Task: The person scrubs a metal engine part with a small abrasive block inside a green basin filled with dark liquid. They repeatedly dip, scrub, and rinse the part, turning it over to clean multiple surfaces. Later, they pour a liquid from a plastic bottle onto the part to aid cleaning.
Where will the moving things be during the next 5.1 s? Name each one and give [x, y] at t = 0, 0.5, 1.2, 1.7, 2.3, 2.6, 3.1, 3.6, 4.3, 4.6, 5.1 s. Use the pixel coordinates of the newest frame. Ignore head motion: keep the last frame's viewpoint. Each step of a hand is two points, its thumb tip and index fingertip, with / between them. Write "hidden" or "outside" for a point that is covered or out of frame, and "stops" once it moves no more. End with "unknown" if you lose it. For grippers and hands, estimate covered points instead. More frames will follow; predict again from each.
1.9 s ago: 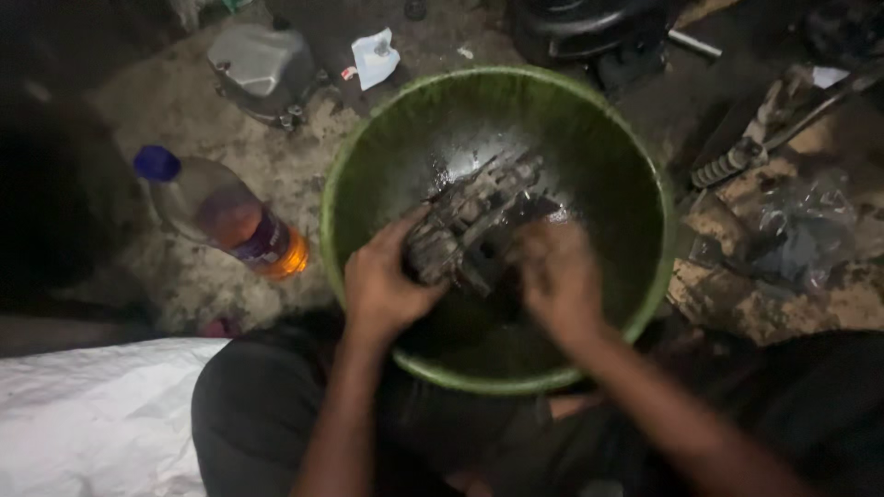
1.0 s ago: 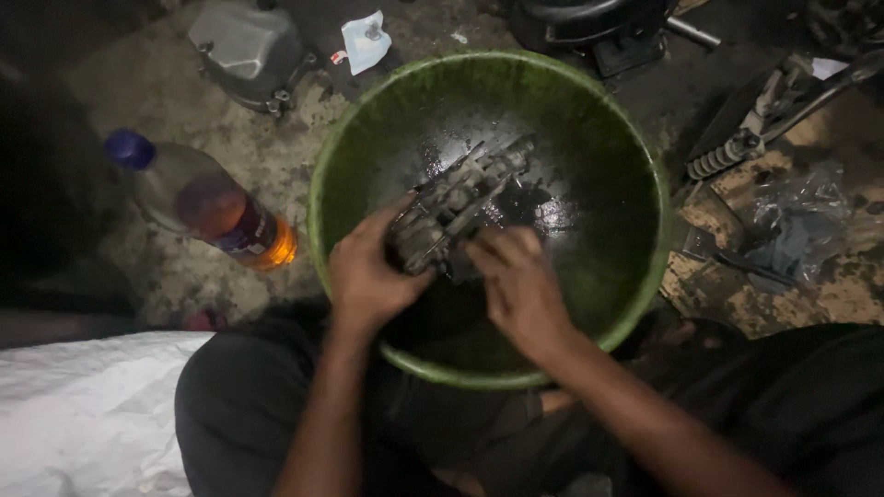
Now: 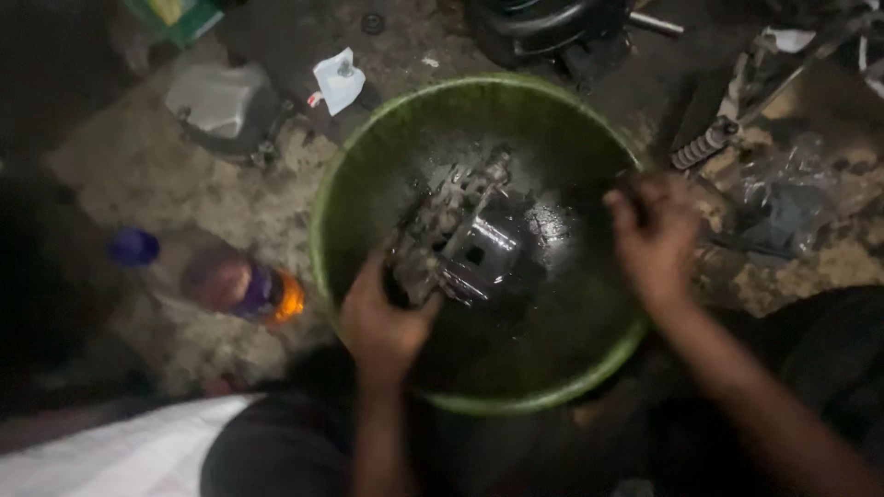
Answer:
green plastic basin: [486, 244] [516, 242] [518, 251] [498, 271] [653, 342] [655, 381] [614, 406] outside [696, 441] stops
metal engine cylinder head: [456, 235] [492, 241] [446, 219] [424, 229] [600, 271] [608, 300] [552, 331] [698, 429] [691, 465] [673, 358] [682, 397]
small abrasive block: [628, 193] [661, 166] [672, 162] [667, 223] [816, 358] [822, 419] [795, 442] outside outside [774, 450] hidden
left hand: [440, 293]/[389, 238] [485, 281]/[426, 251] [419, 255]/[370, 232] [367, 268]/[341, 264] [550, 252]/[529, 246] [559, 295]/[533, 273] [500, 361]/[455, 331] [657, 424]/[654, 347] [655, 472]/[632, 378] [647, 373]/[601, 299] [637, 415]/[629, 350]
right hand: [611, 196]/[626, 187] [657, 172]/[673, 165] [664, 188]/[685, 162] [675, 228]/[701, 209] [824, 367]/[835, 363] [831, 419]/[866, 429] [804, 452]/[819, 448] outside outside [784, 455]/[814, 454] [722, 450]/[719, 418]

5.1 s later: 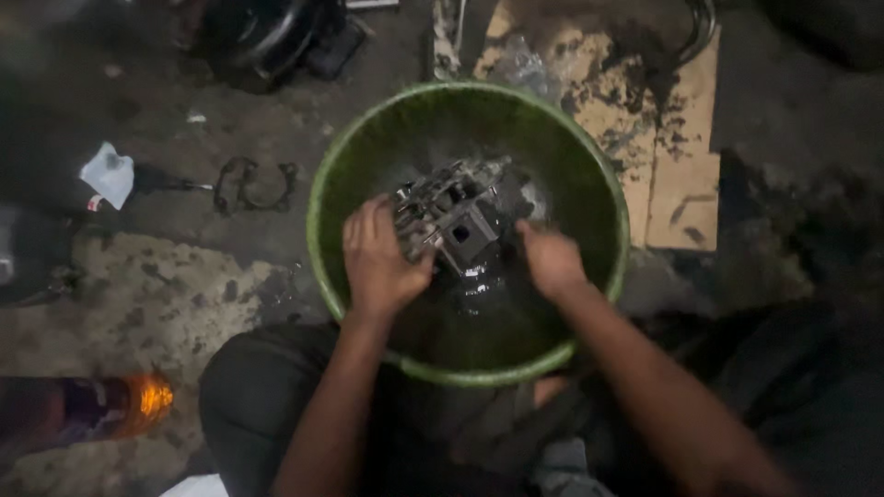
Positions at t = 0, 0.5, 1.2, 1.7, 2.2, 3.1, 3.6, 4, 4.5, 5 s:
metal engine cylinder head: [446, 217] [444, 215] [453, 235] [450, 230] [446, 235] [450, 223] stops
small abrasive block: hidden hidden [511, 213] hidden hidden hidden [478, 244] [480, 243] stops
left hand: [431, 249]/[392, 206] [430, 246]/[389, 214] [426, 272]/[409, 207] [437, 271]/[420, 214] [435, 275]/[425, 220] [440, 253]/[410, 212] [443, 267]/[418, 217] [441, 275]/[423, 222] stops
right hand: [531, 248]/[517, 228] [513, 263]/[518, 262] [510, 238]/[507, 229] [500, 257]/[483, 228] [493, 262]/[476, 233] [495, 247]/[479, 218] [481, 249]/[475, 234] [493, 243]/[478, 221] [500, 254]/[484, 226] [484, 250]/[481, 236]

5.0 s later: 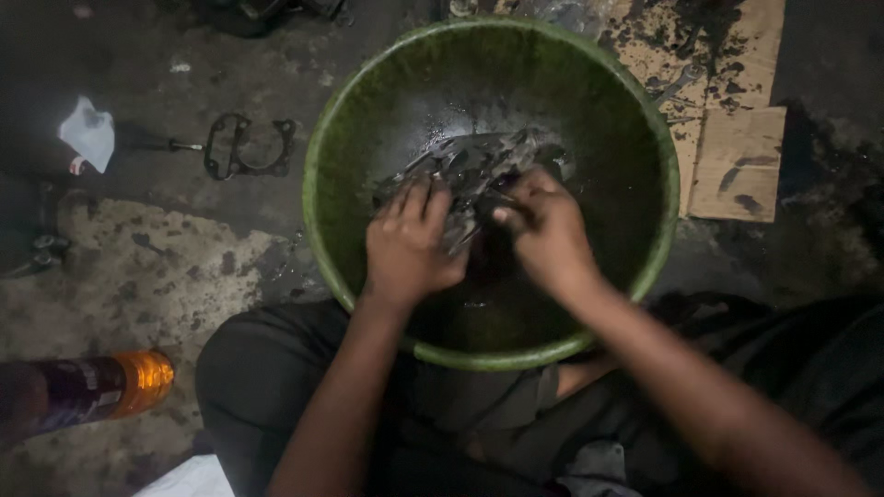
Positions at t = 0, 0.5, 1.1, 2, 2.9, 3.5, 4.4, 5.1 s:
metal engine cylinder head: [467, 186] [470, 180] [457, 173] [432, 174] [408, 158] [397, 188] [402, 178] [404, 190]
small abrasive block: [506, 204] [522, 194] [531, 194] [528, 185] [601, 136] [522, 164] [520, 173] hidden
left hand: [460, 238]/[443, 184] [463, 233]/[435, 180] [444, 210]/[398, 182] [415, 209]/[380, 153] [374, 164]/[330, 149] [356, 186]/[285, 187] [371, 192]/[324, 173] [368, 197]/[329, 168]
right hand: [504, 215]/[502, 200] [522, 203]/[526, 194] [527, 198]/[534, 191] [526, 190]/[519, 182] [603, 138]/[591, 130] [528, 159]/[530, 156] [504, 176]/[504, 177] [502, 200]/[501, 203]

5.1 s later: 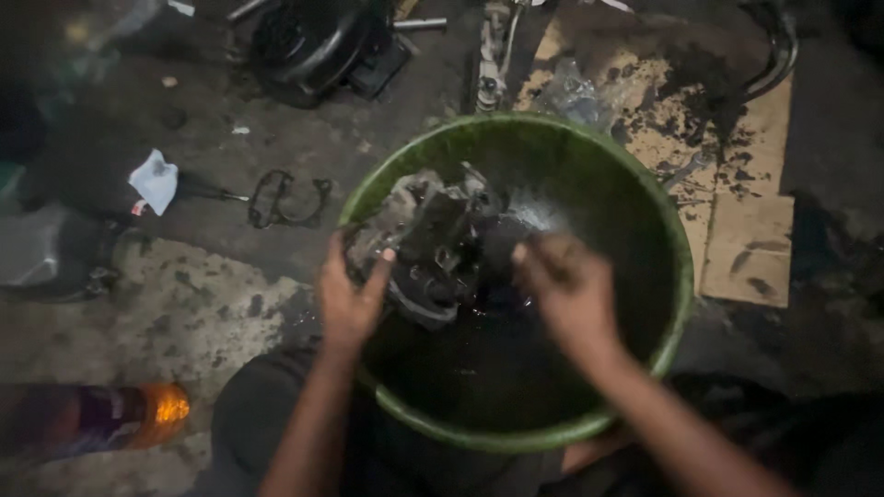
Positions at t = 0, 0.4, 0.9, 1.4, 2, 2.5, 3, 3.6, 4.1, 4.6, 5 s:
metal engine cylinder head: [423, 244] [418, 238] [431, 233] [427, 224] [435, 237] [450, 239] [454, 232] [456, 250] [455, 261] stops
small abrasive block: hidden hidden hidden [463, 265] [524, 209] hidden hidden [497, 243] [530, 249] [528, 236] [511, 243]
left hand: [389, 250]/[356, 221] [387, 243]/[358, 215] [395, 244]/[362, 213] [400, 238]/[364, 208] [414, 253]/[372, 219] [433, 264]/[393, 216] [440, 268]/[403, 215] [436, 277]/[405, 224] [424, 278]/[399, 221] [429, 264]/[402, 220] [427, 262]/[400, 216]
right hand: [514, 261]/[513, 263] [493, 243]/[496, 252] [497, 222]/[496, 228] [487, 263]/[480, 254] [534, 207]/[524, 195] [509, 237]/[494, 233] [502, 306]/[465, 283] [517, 252]/[501, 243] [527, 261]/[525, 244] [522, 250]/[528, 234] [514, 254]/[516, 233]

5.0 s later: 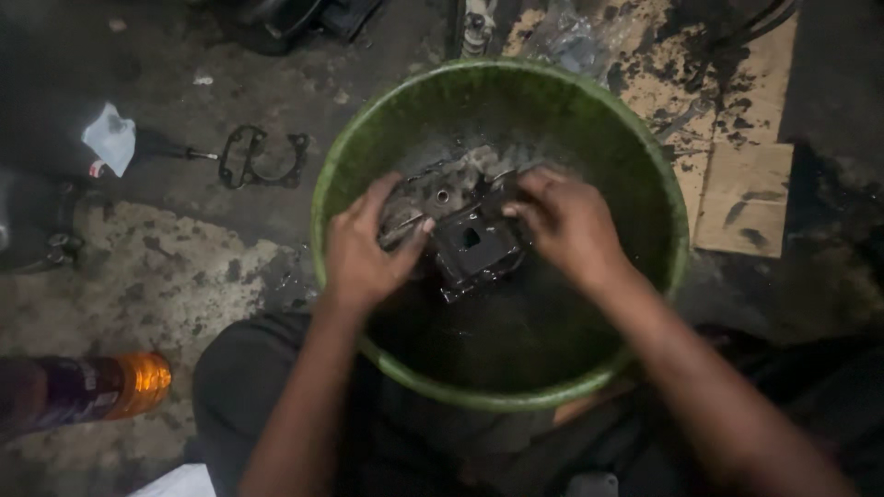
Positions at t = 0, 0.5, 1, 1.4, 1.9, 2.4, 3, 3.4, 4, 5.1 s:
metal engine cylinder head: [453, 221] [451, 214] [447, 202] [437, 184] [462, 220] [465, 255] [494, 274] [477, 233] [478, 242] [469, 213]
small abrasive block: [515, 197] [549, 242] [580, 202] [583, 186] [570, 187] [565, 212] [545, 215] [570, 172] [561, 179] [578, 155]
left hand: [427, 219]/[396, 170] [423, 211]/[391, 162] [414, 197]/[379, 151] [429, 139]/[377, 130] [447, 186]/[404, 184] [448, 263]/[411, 201] [480, 276]/[450, 220] [390, 231]/[419, 222] [586, 299]/[569, 216] [481, 296]/[399, 245]
right hand: [518, 209]/[520, 187] [549, 230]/[558, 201] [579, 186]/[601, 169] [581, 175]/[605, 155] [571, 178]/[593, 157] [571, 195]/[576, 183] [550, 207]/[540, 198] [573, 165]/[566, 150] [558, 171]/[552, 160] [572, 149]/[572, 145]

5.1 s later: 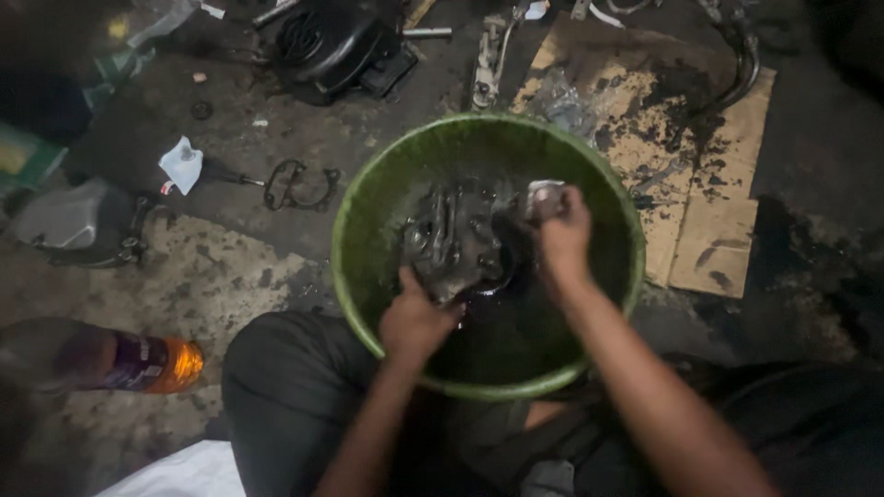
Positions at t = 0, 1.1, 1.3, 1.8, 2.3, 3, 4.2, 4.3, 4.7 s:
metal engine cylinder head: [454, 242] [441, 244] [463, 221] [458, 214] [475, 225] [491, 244] [492, 237] [485, 244] [448, 218]
small abrasive block: [546, 199] [531, 262] [527, 265] [479, 334] [532, 204] [573, 196] hidden hidden hidden
left hand: [460, 312]/[394, 265] [403, 196]/[364, 184] [445, 171]/[416, 163] [426, 174]/[404, 165] [470, 223]/[449, 207] [481, 251]/[463, 219] [471, 249]/[461, 209] [457, 237]/[447, 202] [408, 198]/[394, 184]
right hand: [540, 193]/[541, 191] [535, 255]/[544, 243] [531, 275]/[530, 255] [486, 350]/[478, 332] [534, 216]/[535, 192] [589, 205]/[567, 187] [561, 235]/[541, 203] [576, 245]/[552, 207] [545, 274]/[544, 267]

